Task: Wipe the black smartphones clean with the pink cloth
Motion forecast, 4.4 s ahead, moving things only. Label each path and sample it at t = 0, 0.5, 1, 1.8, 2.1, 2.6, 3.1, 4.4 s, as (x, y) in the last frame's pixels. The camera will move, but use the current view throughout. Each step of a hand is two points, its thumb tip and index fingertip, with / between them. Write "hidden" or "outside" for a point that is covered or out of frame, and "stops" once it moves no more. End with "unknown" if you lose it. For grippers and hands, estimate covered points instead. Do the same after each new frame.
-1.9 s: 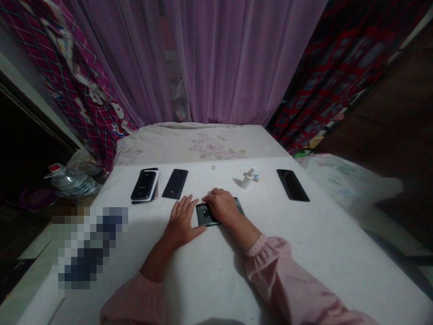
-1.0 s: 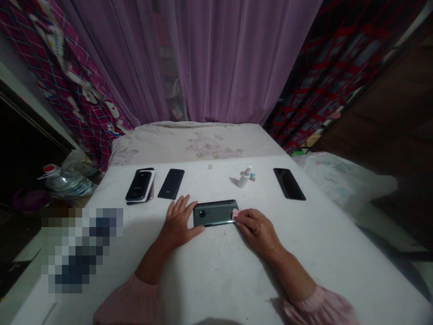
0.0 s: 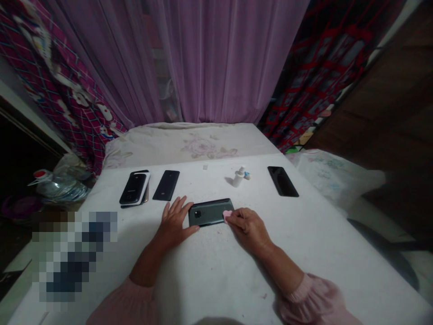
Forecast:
pink cloth: (227, 215) (232, 209) (227, 195) (230, 200) (224, 193) (202, 200) (230, 199) (201, 220)
right hand: (227, 220)/(224, 220) (232, 212)/(228, 212) (227, 197)/(226, 198) (230, 201)/(228, 203) (223, 196)/(221, 197) (202, 203)/(201, 202) (230, 203)/(228, 202) (200, 225)/(197, 224)

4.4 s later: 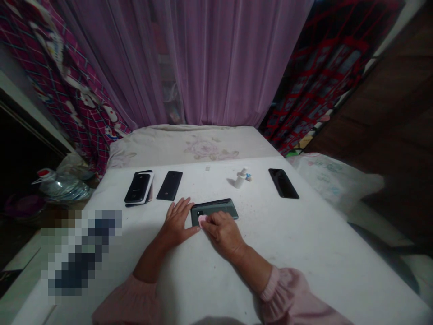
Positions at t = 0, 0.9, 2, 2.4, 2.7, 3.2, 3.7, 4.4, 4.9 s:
dark smartphone with glossy back: (214, 209) (211, 209) (254, 207) (292, 172) (280, 175) (280, 177) (286, 182) stops
black smartphone with matte back: (170, 185) (170, 185) (170, 185) (170, 185) (170, 185) (170, 185) (170, 185) (198, 206) (213, 212)
pink cloth: (203, 220) (243, 211) (259, 215) (265, 216) (265, 216) (265, 216) (264, 214) (256, 208) (236, 203)
left hand: (196, 226)/(193, 205) (195, 223)/(192, 206) (191, 219)/(193, 207) (193, 219)/(194, 210) (192, 219)/(194, 211) (184, 209)/(186, 203) (176, 196)/(163, 188) (183, 201)/(187, 206) (211, 222)/(205, 203)
right hand: (203, 224)/(200, 223) (241, 217)/(241, 204) (260, 215)/(252, 203) (296, 182)/(295, 178) (287, 184)/(286, 180) (276, 181)/(284, 178) (268, 208)/(265, 203) (263, 211)/(257, 206) (241, 211)/(236, 202)

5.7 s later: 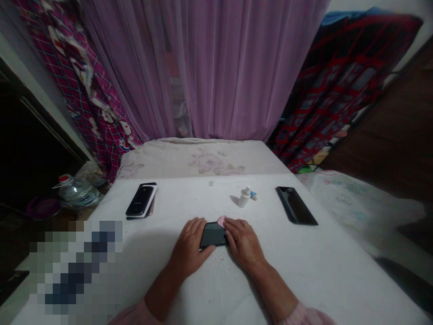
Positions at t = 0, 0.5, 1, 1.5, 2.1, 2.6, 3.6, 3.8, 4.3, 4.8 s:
black smartphone with matte back: (212, 234) (212, 234) (212, 234) (211, 234) (212, 234) (210, 235) (201, 234) (198, 236) (211, 235) (209, 236)
pink cloth: (222, 221) (226, 232) (225, 224) (221, 219) (226, 232) (220, 220) (205, 222) (199, 223) (224, 222) (198, 222)
left hand: (211, 244)/(209, 222) (212, 244)/(209, 221) (212, 244)/(208, 221) (213, 244)/(209, 221) (213, 243)/(208, 221) (213, 242)/(208, 220) (198, 243)/(194, 223) stops
right hand: (228, 231)/(220, 223) (230, 251)/(225, 233) (227, 243)/(223, 226) (223, 235)/(221, 219) (224, 252)/(223, 234) (219, 237)/(217, 221) (207, 235)/(202, 225) (202, 237)/(197, 226) (228, 234)/(221, 223) (200, 226)/(197, 225)

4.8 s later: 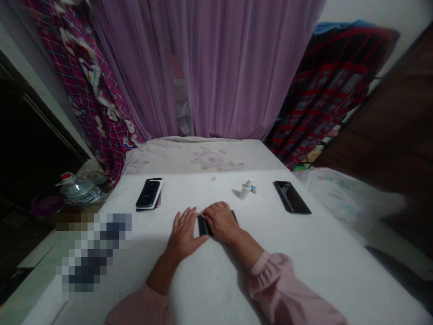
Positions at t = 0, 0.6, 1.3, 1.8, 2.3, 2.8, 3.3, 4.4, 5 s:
pink cloth: (202, 214) (215, 209) (201, 210) (226, 205) (227, 214) (235, 229) (235, 222) (233, 223) (232, 224)
right hand: (205, 216)/(202, 216) (218, 212)/(215, 214) (204, 212)/(201, 215) (227, 208)/(225, 209) (233, 216)/(225, 212) (238, 248)/(231, 230) (235, 243)/(233, 224) (228, 241)/(227, 222) (227, 243)/(226, 225)

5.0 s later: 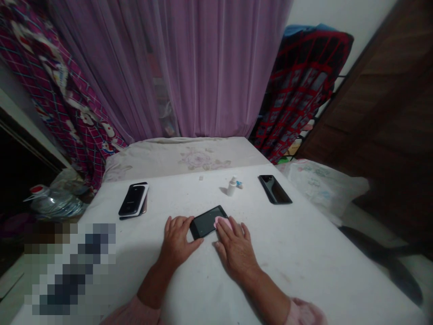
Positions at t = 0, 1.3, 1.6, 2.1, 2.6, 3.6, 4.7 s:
pink cloth: (221, 222) (224, 222) (209, 229) (210, 229) (225, 215) (220, 217) (202, 218)
right hand: (217, 242)/(214, 224) (225, 225)/(221, 225) (209, 233)/(205, 232) (211, 233)/(208, 232) (226, 217)/(221, 214) (220, 233)/(217, 216) (200, 237)/(199, 218)

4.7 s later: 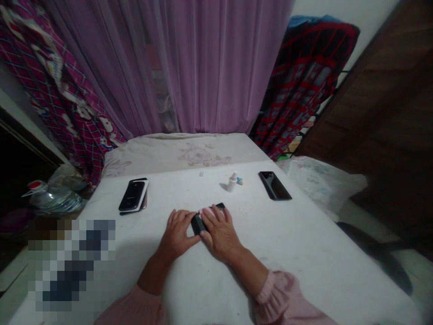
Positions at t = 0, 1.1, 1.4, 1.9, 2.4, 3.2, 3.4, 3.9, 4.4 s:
black smartphone with matte back: (204, 222) (209, 220) stops
pink cloth: (202, 213) (211, 218) (208, 217) (200, 225) (194, 215) (222, 210) (209, 210) (220, 210) (227, 218)
left hand: (199, 234)/(198, 215) (198, 234)/(197, 214) (200, 235)/(194, 208) (199, 233)/(193, 206) (195, 234)/(192, 206) (197, 235)/(192, 205) (197, 234)/(193, 206) (197, 234)/(193, 207) (198, 236)/(196, 214)
right hand: (200, 232)/(199, 213) (211, 240)/(207, 220) (208, 235)/(204, 218) (202, 247)/(196, 230) (195, 230)/(191, 216) (221, 226)/(218, 211) (207, 227)/(206, 211) (218, 226)/(216, 211) (230, 223)/(229, 210)

